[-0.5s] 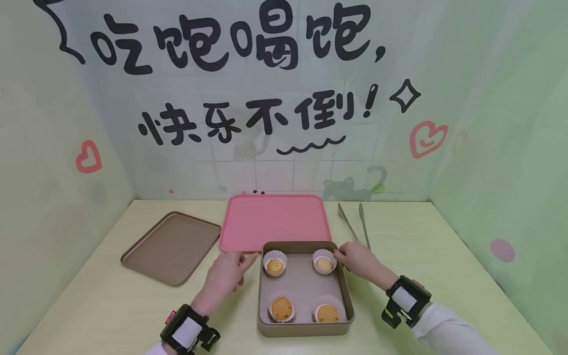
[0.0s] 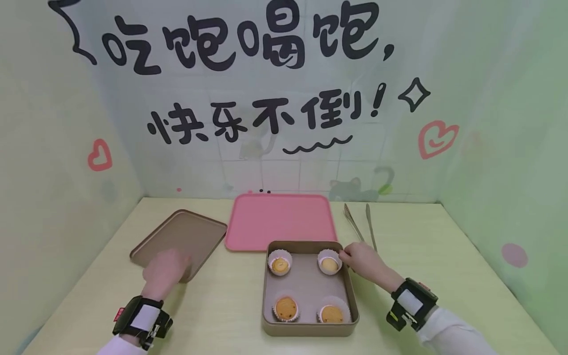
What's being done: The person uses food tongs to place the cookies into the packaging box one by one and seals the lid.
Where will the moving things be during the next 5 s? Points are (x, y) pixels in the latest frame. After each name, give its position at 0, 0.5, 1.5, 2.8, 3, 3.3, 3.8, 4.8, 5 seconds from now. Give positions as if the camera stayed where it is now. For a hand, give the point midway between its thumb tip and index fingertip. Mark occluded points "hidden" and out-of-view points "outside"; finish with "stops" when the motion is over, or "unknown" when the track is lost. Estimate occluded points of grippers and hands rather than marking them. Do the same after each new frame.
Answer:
square bronze metal lid: (179, 245) (179, 245) (246, 214) (307, 225) (306, 217) (308, 203) (307, 232) (308, 275) (308, 276)
left hand: (187, 260) (170, 275) (206, 242) (265, 225) (266, 216) (265, 205) (271, 227) (269, 264) (268, 267)
right hand: (340, 255) (340, 255) (339, 255) (337, 220) (338, 216) (340, 213) (335, 216) (339, 257) (338, 259)

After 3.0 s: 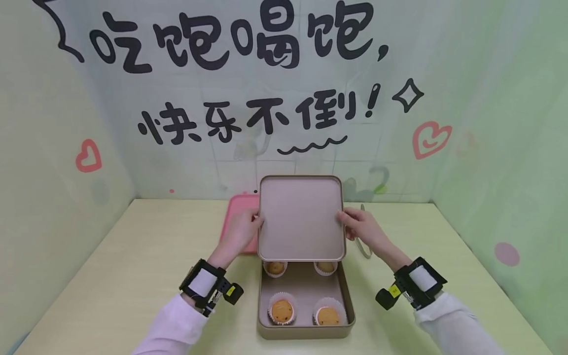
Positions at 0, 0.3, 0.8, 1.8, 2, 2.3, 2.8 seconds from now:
square bronze metal lid: (302, 218) (304, 205) (303, 234) (304, 277) (304, 279) (304, 280) hidden
left hand: (261, 218) (260, 206) (266, 228) (264, 266) stops
right hand: (334, 217) (336, 214) (331, 217) (334, 258) stops

